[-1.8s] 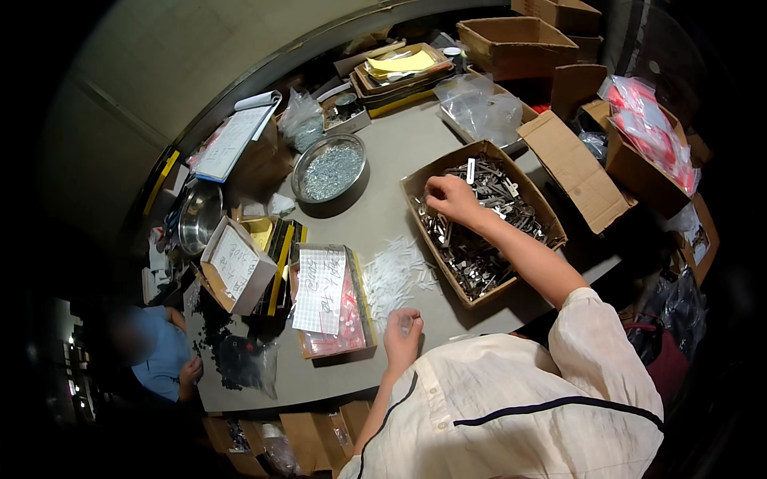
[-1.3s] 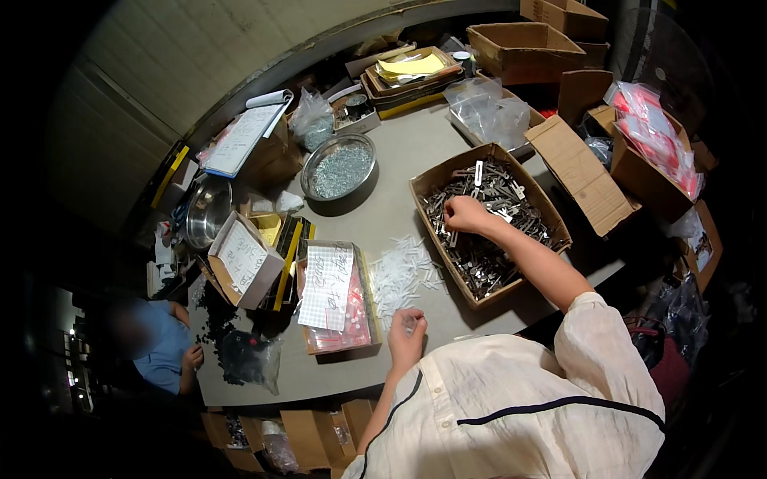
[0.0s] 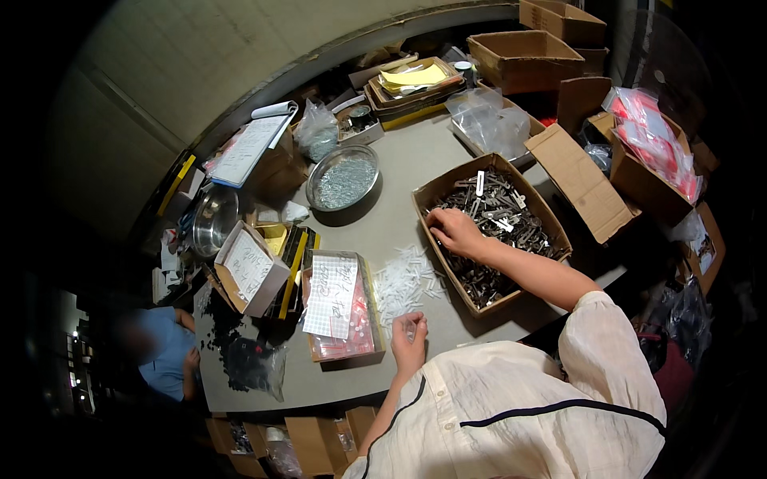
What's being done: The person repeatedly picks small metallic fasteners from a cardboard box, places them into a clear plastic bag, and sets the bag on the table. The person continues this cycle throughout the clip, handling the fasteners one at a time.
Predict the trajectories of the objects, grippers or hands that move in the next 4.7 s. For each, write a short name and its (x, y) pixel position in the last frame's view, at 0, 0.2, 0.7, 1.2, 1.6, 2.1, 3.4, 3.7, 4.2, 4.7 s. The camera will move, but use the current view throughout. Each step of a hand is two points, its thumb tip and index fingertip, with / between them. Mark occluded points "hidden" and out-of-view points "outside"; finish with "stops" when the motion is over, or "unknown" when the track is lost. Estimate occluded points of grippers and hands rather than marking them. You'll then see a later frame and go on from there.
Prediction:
small clear zip bag: (410, 329) (409, 322) (419, 313) (405, 284) (408, 292) (401, 296) (411, 308) (414, 314) (413, 308) (404, 327)
slotted metal fastener: hidden (432, 222) (435, 224) (421, 248) (420, 272) (404, 287) (415, 304) (416, 312) (419, 315) (414, 332)
left hand: (422, 322)/(417, 316) (420, 315)/(415, 309) (432, 308)/(428, 301) (420, 278)/(407, 268) (422, 281)/(413, 275) (411, 284)/(410, 275) (425, 301)/(414, 299) (437, 309)/(428, 301) (401, 298)/(404, 288) (393, 309)/(394, 311)
right hand: (433, 231)/(432, 222) (433, 227)/(432, 216) (432, 231)/(429, 223) (425, 252)/(423, 248) (434, 278)/(423, 259) (438, 294)/(414, 270) (436, 294)/(435, 293) (427, 315)/(415, 306) (417, 291)/(424, 282) (401, 314)/(406, 305)

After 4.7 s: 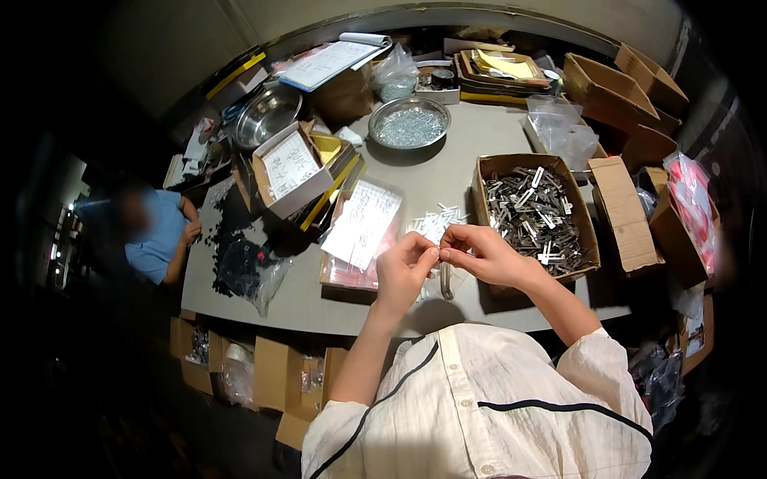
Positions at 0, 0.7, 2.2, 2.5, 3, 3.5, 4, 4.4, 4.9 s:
small clear zip bag: (439, 272) (354, 305) hidden hidden hidden hidden hidden hidden hidden
slotted metal fastener: (446, 280) (365, 311) hidden hidden hidden hidden hidden hidden hidden
small clear zip bag: hidden hidden (375, 272) (368, 287) (379, 303) (409, 297) (438, 296) (439, 294) (408, 312)
left hand: (434, 251)/(434, 253) (329, 303)/(338, 296) (369, 280)/(363, 259) (361, 276)/(367, 269) (372, 285)/(371, 282) (420, 292)/(409, 292) (450, 299)/(439, 291) (438, 298)/(436, 283) (426, 313)/(419, 302)
right hand: (443, 257)/(447, 252) (380, 274)/(382, 269) (387, 265)/(385, 269) (417, 273)/(427, 268) (448, 280)/(447, 274) (455, 273)/(453, 263) (454, 299)/(444, 283) (466, 320)/(445, 305) (453, 277)/(451, 267)

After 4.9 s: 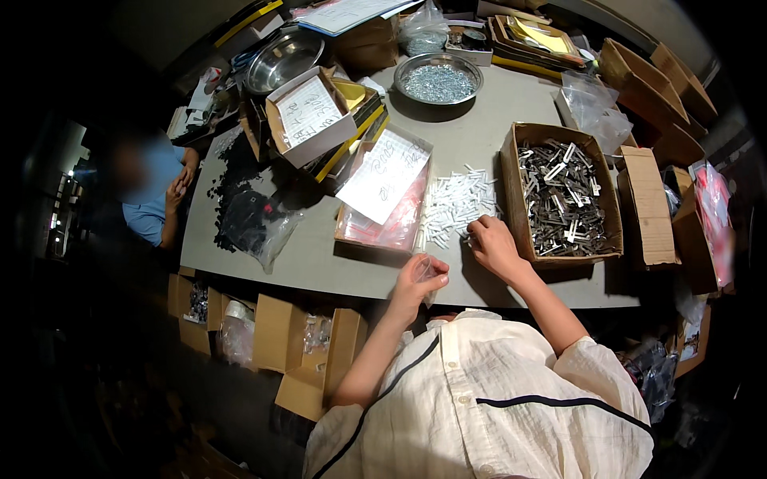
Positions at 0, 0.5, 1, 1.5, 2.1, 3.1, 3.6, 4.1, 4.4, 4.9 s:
small clear zip bag: (427, 277) (423, 271) (429, 265) (499, 231) (499, 238) (481, 238) (440, 237) (386, 259) (355, 265) (314, 299)
slotted metal fastener: hidden hidden (548, 206) (523, 213) (507, 231) (486, 240) (450, 249) (395, 270) (353, 251) (320, 305)
left hand: (446, 279)/(439, 267) (438, 271)/(434, 255) (447, 265)/(441, 252) (509, 233)/(506, 210) (504, 236)/(507, 219) (498, 238)/(509, 220) (419, 210)/(425, 213) (370, 241)/(372, 245) (333, 256)/(339, 259) (303, 301)/(304, 296)
right hand: (474, 243)/(472, 232) (544, 209)/(549, 199) (551, 203)/(551, 203) (533, 212)/(535, 215) (515, 228)/(515, 230) (504, 223)/(498, 207) (454, 217)/(456, 208) (390, 246)/(394, 243) (373, 244)/(380, 244) (416, 218)/(416, 207)

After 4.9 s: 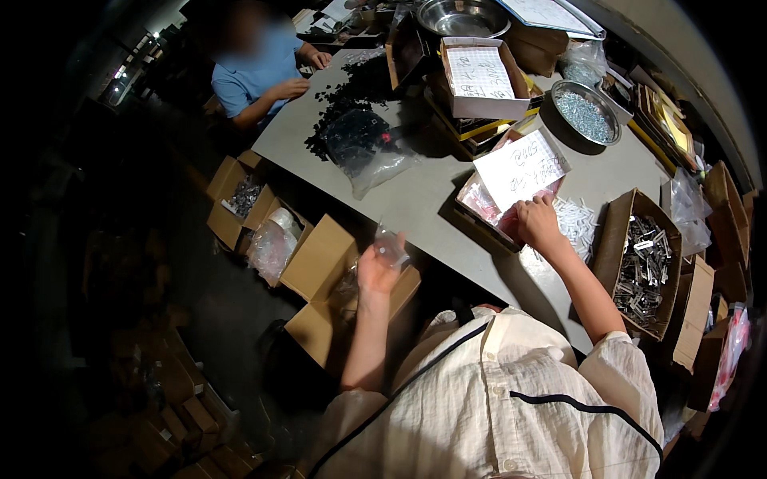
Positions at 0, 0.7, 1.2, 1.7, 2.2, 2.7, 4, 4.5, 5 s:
small clear zip bag: hidden (515, 219) (539, 230) (525, 231) (537, 259) (551, 263) (537, 267) (537, 272) (572, 271)
slotted metal fastener: hidden hidden hidden hidden hidden hidden hidden (645, 273) (593, 274)
left hand: (375, 242)/(380, 237) (377, 248)/(377, 240) (515, 229)/(514, 212) (528, 229)/(521, 228) (550, 259)/(535, 251) (547, 268)/(550, 256) (547, 274)/(546, 264) (548, 277)/(548, 268) (583, 277)/(581, 264)
right hand: (520, 220)/(524, 210) (523, 219)/(521, 215) (550, 231)/(547, 213) (553, 272)/(557, 267) (544, 265)/(551, 263) (568, 273)/(571, 258) (632, 263)/(634, 260) (646, 274)/(644, 274) (608, 281)/(607, 277)

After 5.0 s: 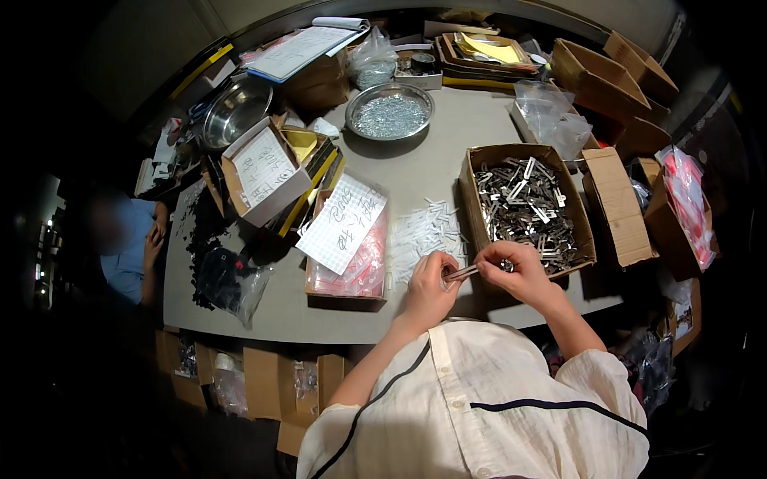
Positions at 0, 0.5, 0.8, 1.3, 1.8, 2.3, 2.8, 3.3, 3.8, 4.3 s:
small clear zip bag: (447, 279) (446, 284) (443, 277) (403, 325) (308, 349) hidden hidden hidden hidden hidden
slotted metal fastener: (463, 273) (450, 284) (448, 281) (408, 325) (321, 352) hidden hidden hidden hidden hidden
small clear zip bag: hidden hidden hidden hidden hidden (367, 270) (355, 300) (371, 311) (435, 298) (469, 291)
small white plastic piece: hidden hidden hidden hidden hidden hidden hidden (429, 281) (463, 274) (476, 283)
left hand: (462, 276)/(450, 267) (460, 289)/(456, 272) (432, 274)/(432, 267) (390, 307)/(389, 306) (295, 349)/(294, 347) (316, 337)/(308, 328) (352, 301)/(349, 295) (374, 309)/(373, 306) (444, 297)/(431, 298) (470, 293)/(467, 284)
right hand: (482, 268)/(481, 264) (461, 285)/(460, 276) (456, 277)/(459, 267) (408, 310)/(409, 301) (364, 297)/(362, 284) (368, 267)/(369, 266) (412, 277)/(421, 274) (433, 296)/(435, 288) (467, 281)/(468, 273) (499, 302)/(487, 290)

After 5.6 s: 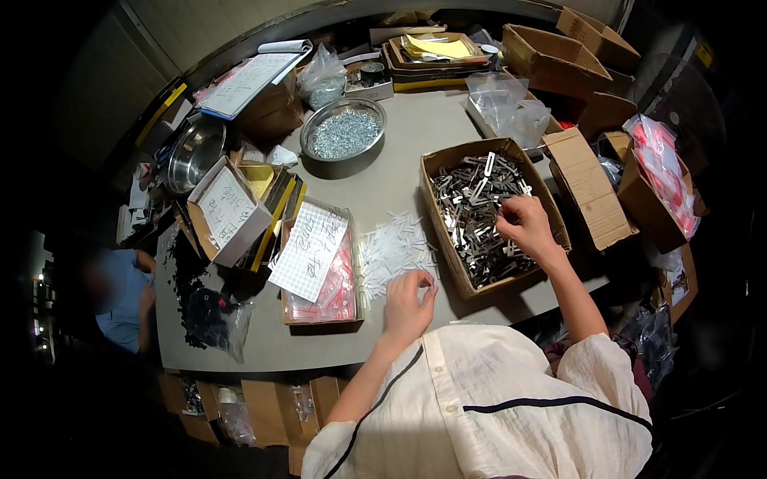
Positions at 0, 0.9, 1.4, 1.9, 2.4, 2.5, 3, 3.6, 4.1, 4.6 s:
small clear zip bag: (422, 291) (443, 280) (423, 273) (432, 284) (419, 294) (414, 290) (358, 338) (283, 388) hidden hidden
slotted metal fastener: (500, 214) (479, 278) (452, 266) (446, 279) (417, 285) (419, 295) (366, 342) hidden hidden hidden
small clear zip bag: hidden hidden hidden hidden hidden hidden hidden hidden (342, 259) (359, 268)
left hand: (433, 289)/(428, 282) (455, 279)/(455, 263) (443, 273)/(438, 258) (448, 285)/(439, 271) (422, 292)/(420, 281) (402, 290)/(402, 282) (350, 327)/(348, 328) (270, 387)/(267, 386) (294, 351)/(282, 344) (330, 296)/(328, 278)
right hand: (499, 222)/(507, 221) (482, 273)/(485, 269) (469, 266)/(472, 270) (465, 275)/(472, 272) (433, 289)/(433, 281) (427, 282)/(428, 273) (367, 331)/(362, 323) (353, 257)/(347, 247) (343, 251)/(355, 249) (355, 243)/(363, 249)

